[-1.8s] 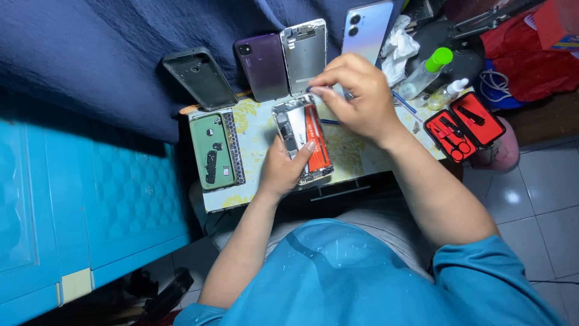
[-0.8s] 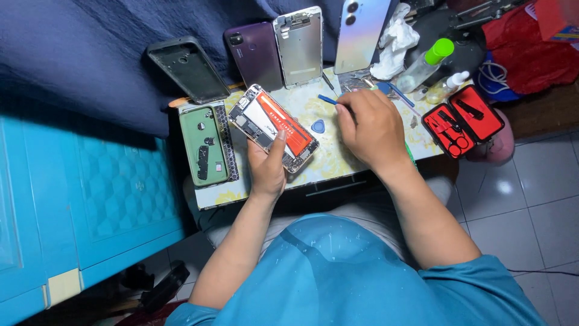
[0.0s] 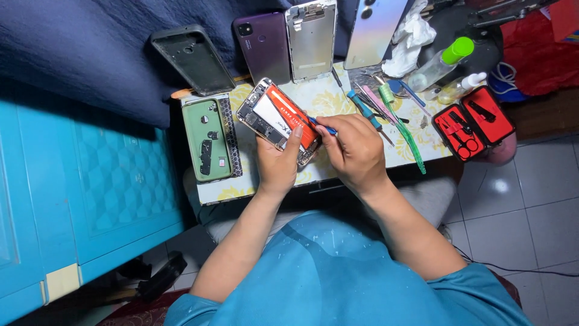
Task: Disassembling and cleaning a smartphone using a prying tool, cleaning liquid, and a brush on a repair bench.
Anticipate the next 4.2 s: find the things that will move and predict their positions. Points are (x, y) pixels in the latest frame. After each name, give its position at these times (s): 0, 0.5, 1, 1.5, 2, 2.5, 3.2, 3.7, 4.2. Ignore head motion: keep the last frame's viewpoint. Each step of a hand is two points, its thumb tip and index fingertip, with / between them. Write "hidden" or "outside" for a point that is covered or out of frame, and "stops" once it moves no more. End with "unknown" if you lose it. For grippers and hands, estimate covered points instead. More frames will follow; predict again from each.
blue plastic prying tool: (323, 126) (314, 131) (309, 120) (314, 122) (320, 123) (317, 126) (322, 117) (323, 111) (324, 110)
left hand: (303, 130)/(281, 112) (306, 127)/(295, 125) stops
right hand: (320, 127)/(317, 120) (313, 128)/(309, 123) (309, 130)/(307, 127) (311, 128)/(308, 123) (316, 124)/(313, 119) (311, 126)/(309, 121) (317, 118)/(316, 118) (319, 111)/(316, 112) (321, 110)/(318, 112)

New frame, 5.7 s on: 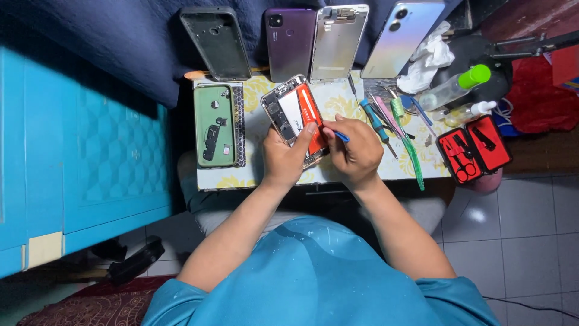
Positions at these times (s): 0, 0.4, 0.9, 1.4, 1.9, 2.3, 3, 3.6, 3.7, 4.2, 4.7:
opened smartphone with red and white battery: (297, 120) (298, 119) (298, 117) (303, 119) (301, 119) (305, 116) (304, 115) (309, 122) (311, 124) (308, 133) (309, 134)
blue plastic prying tool: (337, 134) (340, 128) (341, 122) (355, 118) (333, 123) (329, 119) (339, 108) (342, 110) (338, 114) (335, 123) (343, 116)
left hand: (315, 127)/(303, 118) (313, 125)/(301, 117) (311, 125)/(299, 119) (317, 124)/(307, 120) (311, 123)/(308, 122) (312, 121)/(309, 122) (312, 119)/(310, 119) (315, 115)/(320, 119) (319, 115)/(322, 116) (311, 112)/(309, 119) (308, 111)/(307, 122)
right hand: (327, 130)/(325, 125) (327, 125)/(326, 122) (327, 120)/(327, 120) (344, 118)/(349, 114) (322, 115)/(323, 113) (322, 117)/(321, 113) (323, 110)/(323, 108) (333, 108)/(332, 105) (332, 110)/(329, 107) (329, 118)/(329, 117) (331, 112)/(334, 113)

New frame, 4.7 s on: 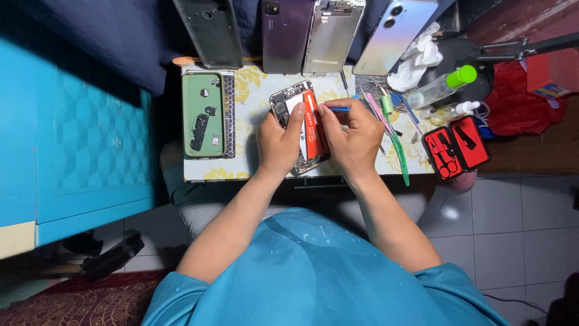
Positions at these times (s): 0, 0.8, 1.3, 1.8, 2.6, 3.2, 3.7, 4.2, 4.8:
blue plastic prying tool: (336, 109) (336, 105) (320, 102) (323, 100) (325, 100) (326, 101) (326, 101) (345, 104) (329, 88)
left hand: (301, 102)/(299, 114) (266, 95)/(295, 79) (258, 87)/(294, 70) (256, 86)/(294, 73) (259, 87)/(301, 78) (259, 90)/(299, 78) (260, 91)/(300, 80) (261, 91)/(310, 89) (292, 95)/(311, 89)
right hand: (323, 105)/(326, 105) (321, 102)/(325, 102) (314, 99)/(314, 99) (315, 97)/(315, 97) (319, 97)/(318, 98) (318, 98)/(318, 99) (319, 99)/(318, 99) (332, 94)/(332, 93) (322, 83)/(319, 85)

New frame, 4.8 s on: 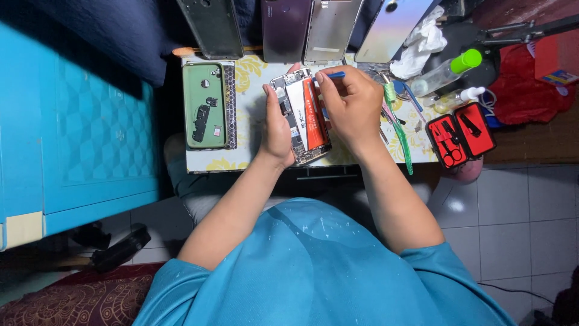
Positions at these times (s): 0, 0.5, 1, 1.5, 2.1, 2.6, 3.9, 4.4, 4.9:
blue plastic prying tool: (330, 76) (314, 97) (323, 121) (337, 80) (328, 70) (328, 70) (325, 62) (326, 62) (359, 37)
left hand: (292, 84)/(311, 78) (314, 84)/(306, 77) (308, 97)/(299, 68) (310, 98)/(305, 70) (315, 102)/(310, 70) (314, 104)/(315, 80) (313, 105)/(320, 92) (313, 106)/(319, 92) (313, 104)/(314, 80)
right hand: (323, 71)/(320, 74) (313, 88)/(313, 87) (326, 111)/(323, 104) (328, 78)/(326, 73) (321, 80)/(324, 75) (321, 81)/(319, 77) (318, 77)/(310, 76) (319, 78)/(311, 77) (348, 44)/(340, 42)

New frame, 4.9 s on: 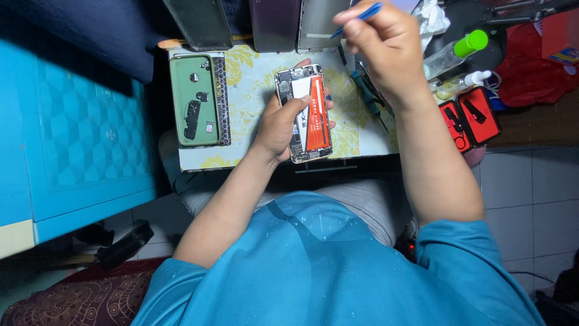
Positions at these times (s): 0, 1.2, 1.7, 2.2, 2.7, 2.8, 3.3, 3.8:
opened smartphone with red and white battery: (304, 113) (304, 106) (317, 107) (308, 102) (312, 104) (315, 104) (320, 106) (320, 106)
blue plastic prying tool: (357, 20) (357, 94) (357, 94) (357, 94) (357, 94) (357, 94) (357, 94) (362, 92)
green toothbrush: (411, 118) (411, 118) (411, 118) (411, 118) (411, 118) (411, 118) (411, 118) (425, 108)
left hand: (310, 96)/(311, 69) (251, 84)/(280, 60) (257, 90)/(262, 59) (272, 80)/(260, 62) (292, 93)/(271, 69) (301, 96)/(275, 70) (343, 102)/(337, 88) (359, 94)/(358, 94)
right hand: (346, 29)/(337, 27) (341, 132)/(340, 129) (308, 152)/(333, 102) (306, 145)/(331, 96) (303, 146)/(323, 112) (304, 145)/(323, 112) (376, 127)/(383, 114) (428, 128)/(429, 113)

